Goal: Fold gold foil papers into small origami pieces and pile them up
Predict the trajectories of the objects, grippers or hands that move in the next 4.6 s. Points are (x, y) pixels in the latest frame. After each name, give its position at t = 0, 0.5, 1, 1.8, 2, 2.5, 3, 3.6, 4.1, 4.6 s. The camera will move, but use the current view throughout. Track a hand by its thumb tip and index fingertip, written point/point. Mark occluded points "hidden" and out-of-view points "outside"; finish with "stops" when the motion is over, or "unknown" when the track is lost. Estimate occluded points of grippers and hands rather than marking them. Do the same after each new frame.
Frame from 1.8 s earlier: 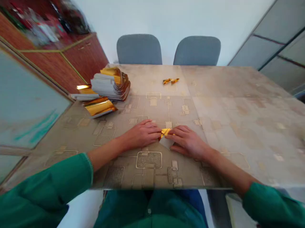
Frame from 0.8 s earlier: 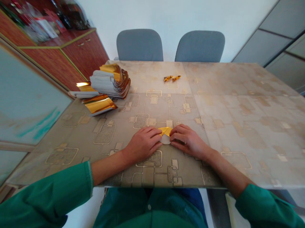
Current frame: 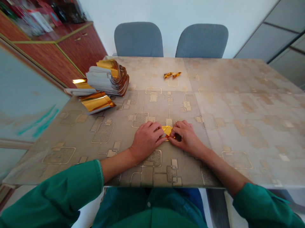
left hand: (166, 138)/(160, 136) (166, 138)/(161, 135) (168, 139)/(168, 139) (163, 141)/(164, 139) (159, 142)/(164, 138) (161, 142)/(163, 139) (162, 140)/(166, 136) (164, 138)/(162, 138) (156, 146)/(162, 142) (157, 147)/(164, 140)
right hand: (170, 137)/(173, 139) (171, 138)/(172, 138) (172, 137)/(172, 137) (172, 142)/(168, 141) (173, 144)/(168, 141) (169, 144)/(163, 140) (172, 141)/(168, 139) (172, 142)/(168, 136) (167, 137)/(167, 138) (167, 135)/(169, 138)

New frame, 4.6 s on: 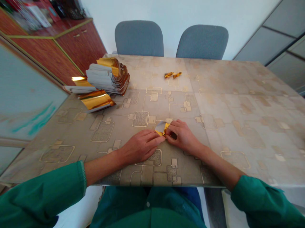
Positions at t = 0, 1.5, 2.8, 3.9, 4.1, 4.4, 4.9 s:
left hand: (157, 146)/(164, 140) (159, 148)/(166, 140) (161, 151)/(166, 139) (160, 151)/(167, 139) (160, 151)/(167, 139) (160, 150)/(168, 139) (161, 137)/(167, 136)
right hand: (167, 135)/(169, 137) (171, 138)/(170, 139) (170, 139)/(169, 135) (168, 133)/(169, 130) (169, 130)/(169, 128) (174, 124)/(173, 126) (170, 134)/(167, 133)

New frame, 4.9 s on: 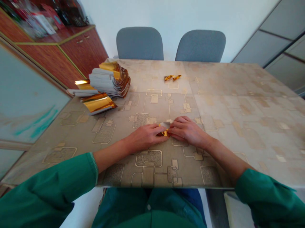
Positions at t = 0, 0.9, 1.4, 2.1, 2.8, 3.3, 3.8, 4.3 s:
left hand: (162, 138)/(167, 138) (159, 136)/(160, 136) (157, 131)/(158, 129) (159, 127)/(159, 127) (157, 130)/(163, 128) (158, 128)/(159, 129) (159, 133)/(163, 130) (153, 139)/(161, 131)
right hand: (171, 135)/(168, 135) (170, 136)/(168, 134) (167, 128)/(167, 129) (167, 125)/(165, 125) (166, 129)/(161, 125) (161, 124)/(161, 124) (164, 130)/(161, 129) (170, 135)/(166, 129)

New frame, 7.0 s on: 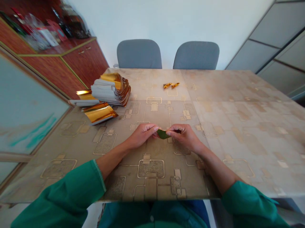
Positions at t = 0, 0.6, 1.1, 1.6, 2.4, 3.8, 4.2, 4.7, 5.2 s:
folded gold foil paper: (163, 134) (163, 134) (164, 134) (165, 132) (165, 134) (161, 124) (161, 125) (163, 127) (167, 125)
left hand: (160, 129)/(162, 135) (161, 132)/(163, 135) (160, 130)/(163, 132) (162, 135)/(164, 129) (163, 151)/(169, 140) (164, 126)/(159, 124) (159, 126)/(159, 121) (164, 129)/(160, 122) (164, 132)/(165, 132)
right hand: (167, 132)/(166, 136) (164, 131)/(166, 136) (168, 133)/(165, 133) (169, 131)/(168, 131) (171, 132)/(171, 133) (165, 130)/(163, 132) (167, 132)/(160, 132) (167, 132)/(165, 135) (169, 131)/(168, 134)

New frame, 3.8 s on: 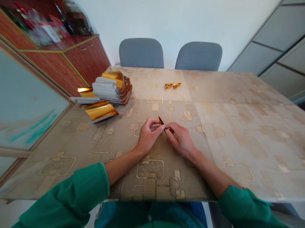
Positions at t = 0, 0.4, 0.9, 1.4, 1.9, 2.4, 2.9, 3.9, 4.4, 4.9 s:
folded gold foil paper: (163, 124) (162, 125) (164, 127) (168, 126) (165, 127) (165, 127) (165, 126) (165, 127) (167, 133) (168, 125)
left hand: (165, 126)/(160, 124) (160, 126)/(160, 121) (165, 129)/(161, 122) (165, 133)/(166, 133) (165, 134)/(165, 135) (164, 134)/(164, 135) (164, 132)/(165, 133) (164, 133)/(164, 133) (163, 140)/(163, 140) (161, 128)/(160, 118)
right hand: (166, 131)/(163, 132) (168, 133)/(160, 132) (168, 132)/(165, 136) (170, 132)/(168, 134) (168, 134)/(167, 137) (169, 137)/(168, 134) (168, 134)/(168, 135) (169, 133)/(167, 134) (175, 132)/(167, 128) (172, 128)/(173, 128)

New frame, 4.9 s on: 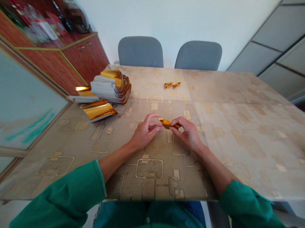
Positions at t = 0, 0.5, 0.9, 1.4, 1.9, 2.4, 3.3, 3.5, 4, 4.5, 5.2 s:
left hand: (160, 128)/(160, 118) (158, 128)/(161, 128) (167, 140)/(168, 133) (168, 143)/(166, 139) (166, 140)/(163, 140) (167, 136)/(164, 135) (165, 135)/(165, 136) (164, 134)/(165, 134) (166, 136)/(166, 136) (165, 134)/(170, 128) (165, 130)/(166, 123)
right hand: (171, 127)/(172, 128) (169, 137)/(163, 132) (170, 132)/(168, 134) (172, 136)/(170, 138) (171, 138)/(169, 140) (169, 135)/(168, 134) (169, 135)/(169, 135) (170, 136)/(168, 135) (169, 136)/(168, 137) (167, 130)/(170, 124) (169, 128)/(168, 123)

